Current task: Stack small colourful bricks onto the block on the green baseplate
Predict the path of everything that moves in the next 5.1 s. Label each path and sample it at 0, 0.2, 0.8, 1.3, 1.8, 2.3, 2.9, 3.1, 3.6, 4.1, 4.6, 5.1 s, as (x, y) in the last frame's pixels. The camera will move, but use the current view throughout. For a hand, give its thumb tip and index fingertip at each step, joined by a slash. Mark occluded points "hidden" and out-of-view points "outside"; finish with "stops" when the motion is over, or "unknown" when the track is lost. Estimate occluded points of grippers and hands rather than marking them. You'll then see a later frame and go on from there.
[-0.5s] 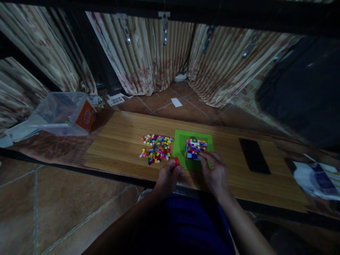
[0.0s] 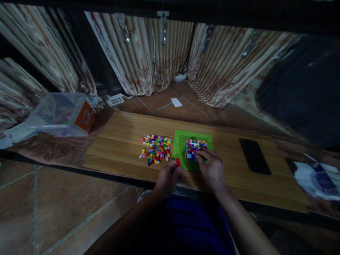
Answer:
red brick: (178, 162) (178, 162) (178, 163) (179, 163) (182, 163) (190, 164) (202, 154) stops
left hand: (181, 167)/(181, 169) (181, 167)/(181, 169) (181, 168)/(183, 169) (181, 168)/(183, 170) (182, 168)/(183, 169) (184, 171)/(187, 173) (183, 173)/(186, 172) (183, 173)/(186, 171) (184, 171)/(186, 169) (196, 164)/(200, 153) stops
right hand: (197, 154)/(194, 153) (197, 154)/(193, 152) (201, 158)/(195, 154) (199, 159)/(193, 154) (197, 165)/(193, 159) (192, 165)/(189, 166) (208, 157)/(204, 155) (207, 155)/(204, 154) (206, 154)/(203, 153) (208, 155)/(209, 151) (206, 150)/(206, 150) (206, 151)/(205, 150)

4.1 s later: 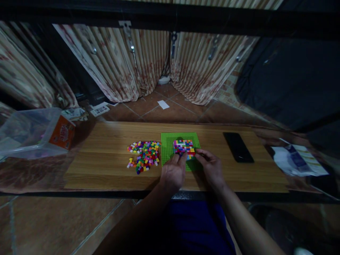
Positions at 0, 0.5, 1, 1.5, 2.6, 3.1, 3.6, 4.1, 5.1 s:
small pink brick: hidden hidden hidden hidden (158, 162) (157, 168) hidden hidden (195, 155)
small green brick: hidden hidden hidden hidden hidden hidden (167, 171) (175, 172) (177, 171)
left hand: (185, 165)/(187, 153) (185, 165)/(186, 152) (184, 164)/(186, 152) (159, 169)/(156, 155) (143, 170)/(139, 156) (157, 170)/(160, 165) (171, 173)/(170, 173) (179, 174)/(176, 175) (179, 175)/(179, 177)
right hand: (195, 154)/(196, 151) (193, 150)/(193, 150) (193, 151)/(193, 150) (201, 159)/(199, 159) (160, 163)/(158, 163) (158, 171)/(157, 168) (171, 173)/(168, 172) (179, 173)/(175, 173) (194, 156)/(195, 154)

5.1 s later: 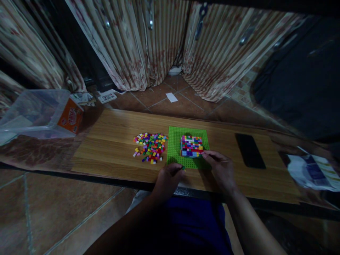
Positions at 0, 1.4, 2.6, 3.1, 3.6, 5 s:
small green brick: (183, 168) (181, 166) (195, 161) (199, 153) (200, 153) hidden
right hand: (203, 154)/(203, 152) (204, 156)/(205, 155) (196, 163)/(192, 160) (201, 154)/(199, 153) (200, 153)/(203, 150) (186, 171)/(184, 170)

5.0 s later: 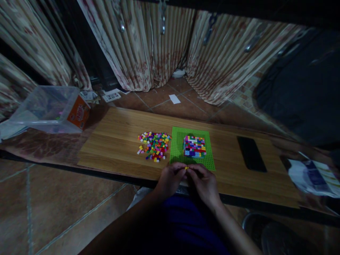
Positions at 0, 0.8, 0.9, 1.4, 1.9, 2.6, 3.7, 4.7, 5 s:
small yellow brick: (186, 168) (205, 155) (205, 154) (204, 154) (193, 161) (192, 161) (205, 154) stops
left hand: (186, 171)/(188, 169) (186, 172)/(188, 171) (187, 172)/(188, 171) (207, 176)/(204, 154) (204, 175)/(202, 155) (189, 171)/(191, 160) (201, 162)/(201, 154) (202, 167)/(202, 155) (201, 166)/(201, 155)
right hand: (189, 169)/(186, 168) (205, 157)/(206, 156) (205, 156)/(206, 155) (206, 156)/(207, 155) (206, 155)/(207, 155) (194, 162)/(193, 163) (209, 157)/(206, 156) (205, 154)/(205, 154) (205, 154)/(205, 155)

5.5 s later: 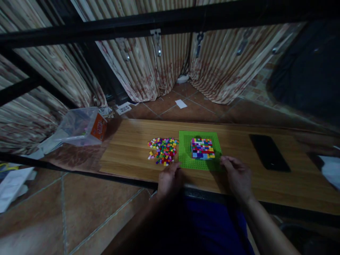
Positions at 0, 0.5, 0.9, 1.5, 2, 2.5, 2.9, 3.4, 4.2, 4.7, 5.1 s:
left hand: (179, 170)/(182, 164) (171, 158)/(173, 156) (183, 155)/(186, 155) (207, 154)/(212, 153) (207, 154)/(212, 145) (207, 152)/(211, 145) (209, 152)/(210, 154) (209, 153)/(210, 156) (187, 161)/(190, 157) (174, 162)/(175, 162) (181, 159)/(184, 159)
right hand: (222, 157)/(221, 158) (232, 160)/(231, 162) (227, 160)/(226, 162) (227, 160)/(223, 161) (227, 159)/(223, 161) (227, 160)/(223, 162) stops

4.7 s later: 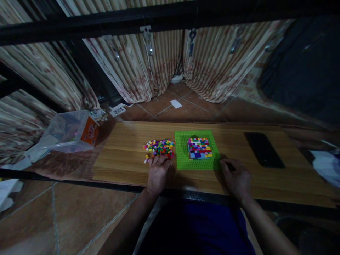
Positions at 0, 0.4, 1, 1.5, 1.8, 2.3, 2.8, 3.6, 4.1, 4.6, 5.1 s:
left hand: (171, 165)/(173, 165) (179, 161)/(181, 161) (208, 156)/(210, 159) (209, 155)/(208, 158) (208, 155)/(207, 156) (207, 158)/(208, 157) (207, 159)/(208, 157) (158, 171)/(160, 167) (163, 169)/(166, 164) (166, 166)/(167, 165) (172, 165)/(177, 167)
right hand: (222, 162)/(221, 163) (223, 162)/(221, 163) (222, 161)/(221, 163) (222, 161)/(221, 163) (222, 161)/(221, 163) (222, 161)/(221, 163) (222, 161)/(221, 162) (222, 163)/(222, 163) (222, 163)/(222, 163) (223, 162)/(223, 163) (186, 170)/(183, 166)

